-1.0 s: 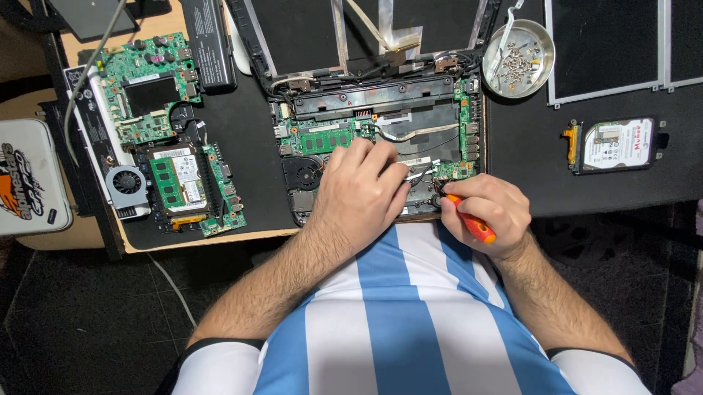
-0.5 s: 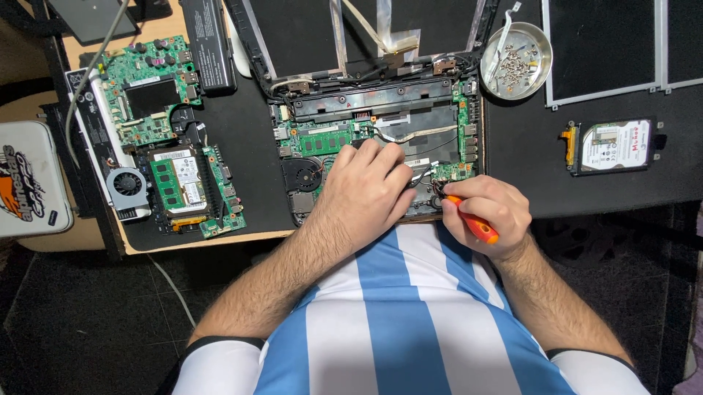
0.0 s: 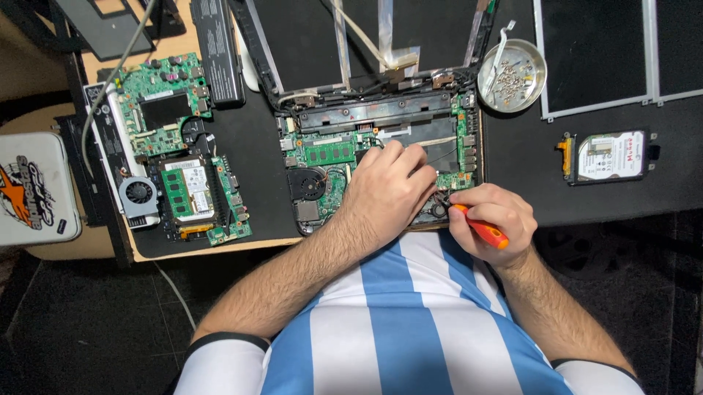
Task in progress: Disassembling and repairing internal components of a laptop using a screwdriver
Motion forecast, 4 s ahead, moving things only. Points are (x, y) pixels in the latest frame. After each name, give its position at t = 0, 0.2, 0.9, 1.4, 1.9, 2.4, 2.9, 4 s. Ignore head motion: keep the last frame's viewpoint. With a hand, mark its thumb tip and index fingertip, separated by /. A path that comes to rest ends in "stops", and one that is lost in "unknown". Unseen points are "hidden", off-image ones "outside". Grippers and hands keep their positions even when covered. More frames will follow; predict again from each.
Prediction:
orange and red screwdriver: (480, 227) (490, 222) (503, 208) (483, 223) (558, 151) (547, 86) (519, 185) (522, 174)
left hand: (435, 179)/(422, 180) (434, 178)/(422, 182) (440, 180)/(443, 177) (455, 199)/(458, 193) (448, 216)/(444, 210) (415, 228)/(379, 237) outside outside
right hand: (449, 205)/(469, 217) (459, 203)/(482, 212) (467, 193)/(478, 194) (447, 198)/(449, 198) (525, 113)/(529, 119) (527, 76)/(537, 73) (490, 155)/(494, 149) (492, 145)/(495, 141)

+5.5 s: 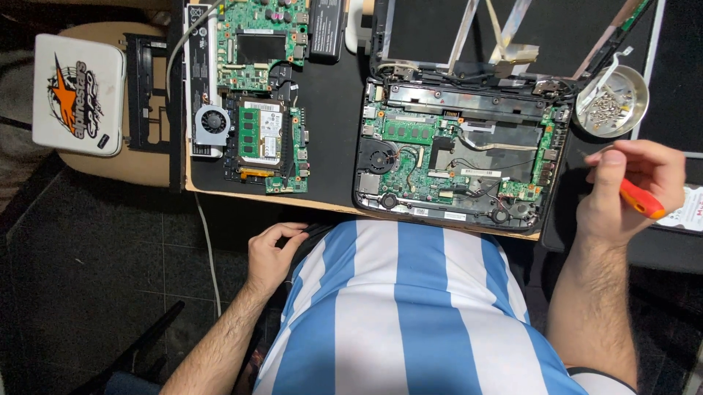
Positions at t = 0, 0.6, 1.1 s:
orange and red screwdriver: (631, 192) (558, 124) (468, 117)
left hand: (305, 233)/(301, 238) (355, 200)/(350, 193) (399, 184)/(377, 132)
right hand: (614, 150)/(624, 148) (528, 120)/(580, 100) (444, 123)/(469, 89)

